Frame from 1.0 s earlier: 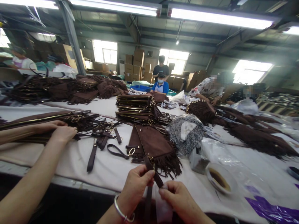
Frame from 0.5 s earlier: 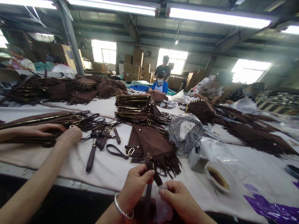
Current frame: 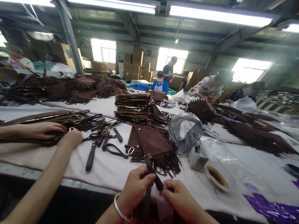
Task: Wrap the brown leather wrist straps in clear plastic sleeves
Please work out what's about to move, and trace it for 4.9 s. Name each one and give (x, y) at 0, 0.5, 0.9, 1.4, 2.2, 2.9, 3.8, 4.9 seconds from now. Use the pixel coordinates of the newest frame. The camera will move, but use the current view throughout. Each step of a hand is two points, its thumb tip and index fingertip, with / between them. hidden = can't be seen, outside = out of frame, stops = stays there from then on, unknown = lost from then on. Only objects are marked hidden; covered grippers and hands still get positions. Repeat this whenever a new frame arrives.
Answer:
brown leather wrist strap with gold clasp: (154, 175) (154, 175) (154, 178) (164, 188) (159, 184) (161, 185) (159, 183) (154, 184)
clear plastic sleeve: (164, 206) (164, 205) (162, 205) (170, 210) (161, 190) (162, 190) (160, 185) (155, 184)
left hand: (154, 174)/(155, 177) (154, 176)/(155, 179) (158, 183)/(158, 185) (154, 155)/(155, 158) (151, 151)/(153, 152) unknown
right hand: (161, 192)/(161, 196) (160, 189)/(161, 195) (157, 191)/(156, 194) (170, 206)/(176, 212) (156, 164)/(154, 170) (156, 170)/(155, 175) (155, 170)/(154, 175) (153, 173)/(153, 181)

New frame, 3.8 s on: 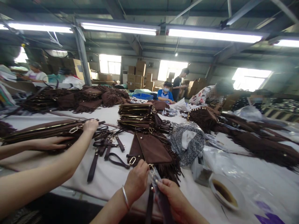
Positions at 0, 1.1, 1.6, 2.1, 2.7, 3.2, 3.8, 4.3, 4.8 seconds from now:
brown leather wrist strap with gold clasp: (161, 196) (156, 197) (156, 198) (160, 200) (158, 193) (154, 195) (142, 194) (141, 195) (140, 199)
clear plastic sleeve: (162, 198) (156, 197) (157, 201) (166, 218) (163, 205) (156, 204) (142, 199) (140, 201) (140, 203)
left hand: (146, 170)/(149, 174) (145, 163)/(147, 166) (150, 182)/(149, 191) (159, 179)/(160, 184) (153, 172)/(153, 176) (155, 174)/(154, 181) (151, 182)/(150, 191) (138, 176)/(146, 187) (135, 175)/(148, 185)
right hand: (156, 182)/(156, 187) (155, 184)/(155, 194) (151, 175)/(153, 179) unknown

